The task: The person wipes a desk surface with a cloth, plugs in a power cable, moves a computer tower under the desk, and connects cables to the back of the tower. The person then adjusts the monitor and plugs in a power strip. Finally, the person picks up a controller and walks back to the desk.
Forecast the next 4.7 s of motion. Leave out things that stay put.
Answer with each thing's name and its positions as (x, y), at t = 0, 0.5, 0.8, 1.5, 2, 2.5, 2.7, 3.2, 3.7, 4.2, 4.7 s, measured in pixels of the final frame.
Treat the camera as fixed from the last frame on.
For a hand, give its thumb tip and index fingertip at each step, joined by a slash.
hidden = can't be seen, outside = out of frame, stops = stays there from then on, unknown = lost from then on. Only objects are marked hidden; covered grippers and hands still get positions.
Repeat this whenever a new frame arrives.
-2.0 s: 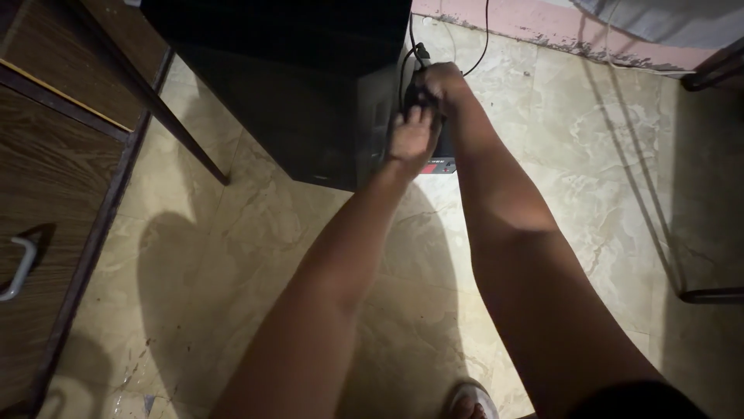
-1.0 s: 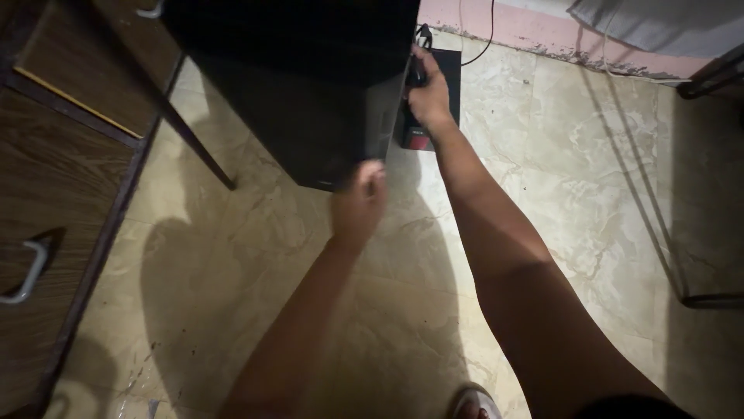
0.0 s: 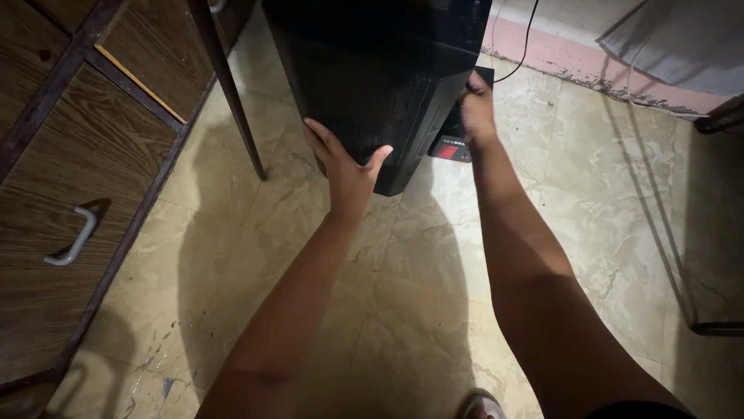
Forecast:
black computer tower: (372, 76) (379, 52) (375, 41) (369, 43) (385, 53) (376, 49) (362, 43) (333, 30) (279, 37) (285, 17) (342, 49)
left hand: (392, 149)/(304, 119) (299, 96)/(290, 81) (292, 100)/(289, 88) (328, 123)/(283, 102) (316, 152)/(279, 118) (292, 137)/(262, 101) (294, 136)/(261, 91) (324, 124)/(295, 73) (306, 125)/(271, 73) (308, 121)/(266, 54) (355, 120)/(306, 33)
right hand: (453, 81)/(448, 67) (448, 74)/(438, 64) (452, 77)/(420, 77) (441, 88)/(432, 87) (379, 189)/(381, 186) (277, 100)/(272, 96) (268, 104)/(257, 96) (293, 103)/(293, 100) (299, 105)/(301, 102) (387, 71)/(384, 55) (475, 72)/(465, 59)

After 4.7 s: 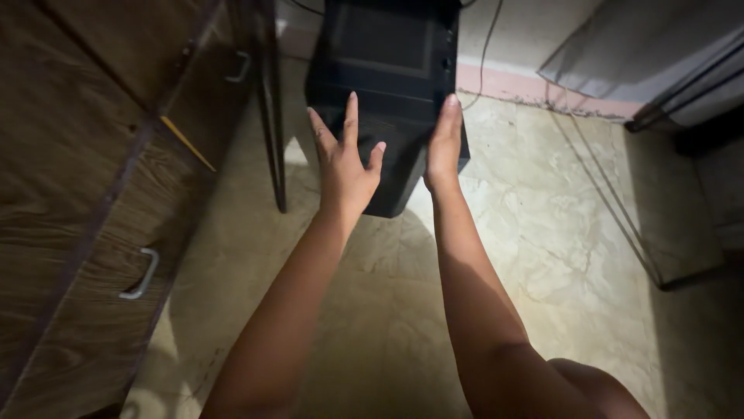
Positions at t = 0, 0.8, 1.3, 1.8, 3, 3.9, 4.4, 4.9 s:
black voltage regulator with red switch: (464, 149) (442, 141) (443, 139) (444, 139) (452, 139) stops
left hand: (383, 144)/(352, 91) (447, 203)/(441, 178) (448, 201)/(443, 176) (450, 197)/(445, 172) (426, 135)/(429, 110) (415, 137)/(412, 101) (395, 115)/(386, 65) (383, 113)/(372, 59)
right hand: (458, 103)/(446, 95) (445, 176)/(460, 153) (453, 168)/(456, 145) (450, 168)/(457, 144) (438, 107)/(457, 90) (461, 87)/(462, 86) (436, 92)/(433, 76) (413, 95)/(413, 82)

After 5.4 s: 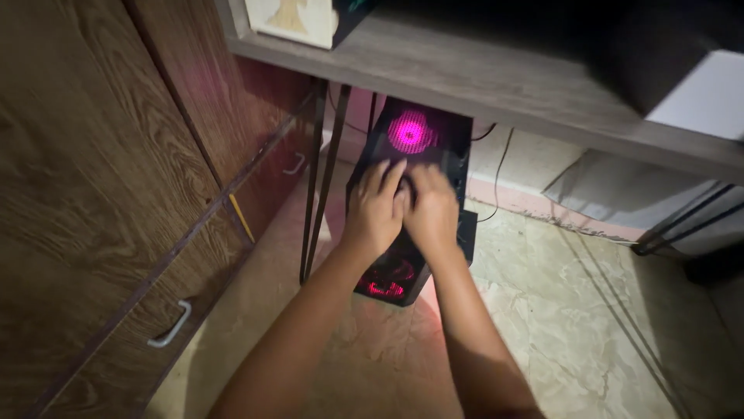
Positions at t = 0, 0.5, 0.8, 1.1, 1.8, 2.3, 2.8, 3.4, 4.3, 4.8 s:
left hand: (402, 193)/(402, 160) (378, 154)/(381, 121) (383, 158)/(370, 105) outside outside outside outside outside outside outside
right hand: (404, 186)/(410, 171) (387, 163)/(388, 151) (382, 159)/(387, 83) outside outside outside outside outside outside outside

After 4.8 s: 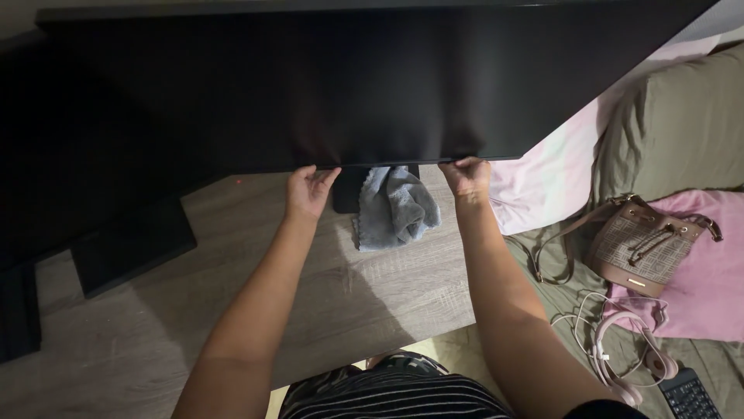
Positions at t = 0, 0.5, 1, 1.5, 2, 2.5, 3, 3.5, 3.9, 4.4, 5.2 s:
gray cloth: (395, 208) (395, 208) (327, 253) (342, 254) stops
left hand: (312, 167)/(318, 165) (316, 186)/(306, 178) (278, 261)/(277, 243) (215, 323)/(213, 300) (164, 376)/(161, 351) (154, 390)/(147, 367) (176, 371)/(169, 351) (150, 403)/(142, 383) outside/(68, 411) (6, 414)/(3, 394) outside
right hand: (464, 160)/(461, 132) (429, 162)/(426, 156) (350, 244)/(339, 225) (234, 333)/(233, 327) (201, 383)/(197, 380) (196, 389)/(193, 385) (196, 377)/(191, 372) (169, 406)/(160, 400) outside outside outside

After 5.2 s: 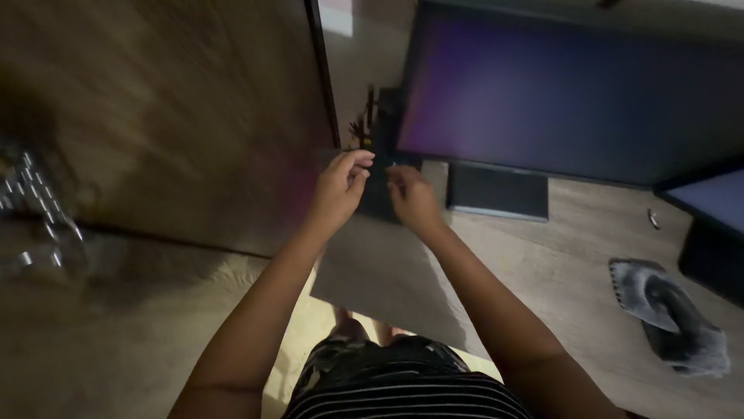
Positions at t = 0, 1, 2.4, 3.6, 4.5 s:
left hand: (366, 172)/(371, 154) (390, 91)/(395, 84) (414, 132)/(413, 123) (423, 276)/(426, 249) (476, 408)/(470, 362)
right hand: (393, 181)/(391, 166) (377, 129)/(385, 114) (406, 146)/(415, 123) (457, 279)/(451, 265) outside/(524, 400)

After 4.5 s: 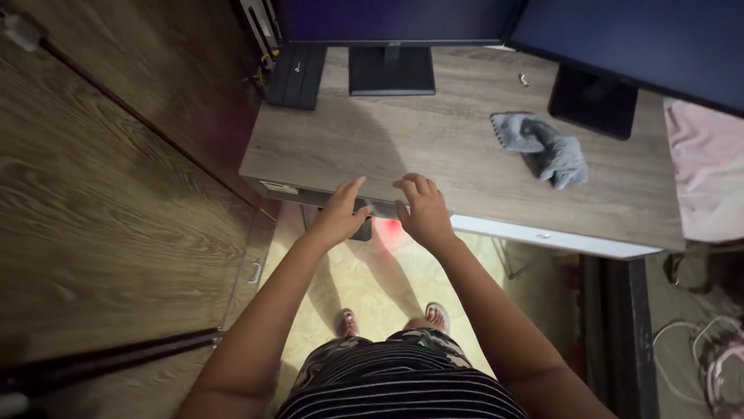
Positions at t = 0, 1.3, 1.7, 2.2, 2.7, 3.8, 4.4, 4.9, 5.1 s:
left hand: (368, 209)/(361, 177) (441, 224)/(425, 199) (425, 194)/(411, 174) (413, 204)/(409, 186) (394, 220)/(397, 205) (413, 166)/(413, 150) (444, 84)/(441, 79) (450, 77)/(444, 73) (450, 76)/(444, 71)
right hand: (399, 205)/(396, 184) (463, 211)/(457, 191) (438, 189)/(433, 171) (427, 197)/(423, 181) (401, 213)/(412, 184) (442, 144)/(438, 141) (494, 53)/(488, 59) (497, 46)/(485, 43) (494, 47)/(481, 46)

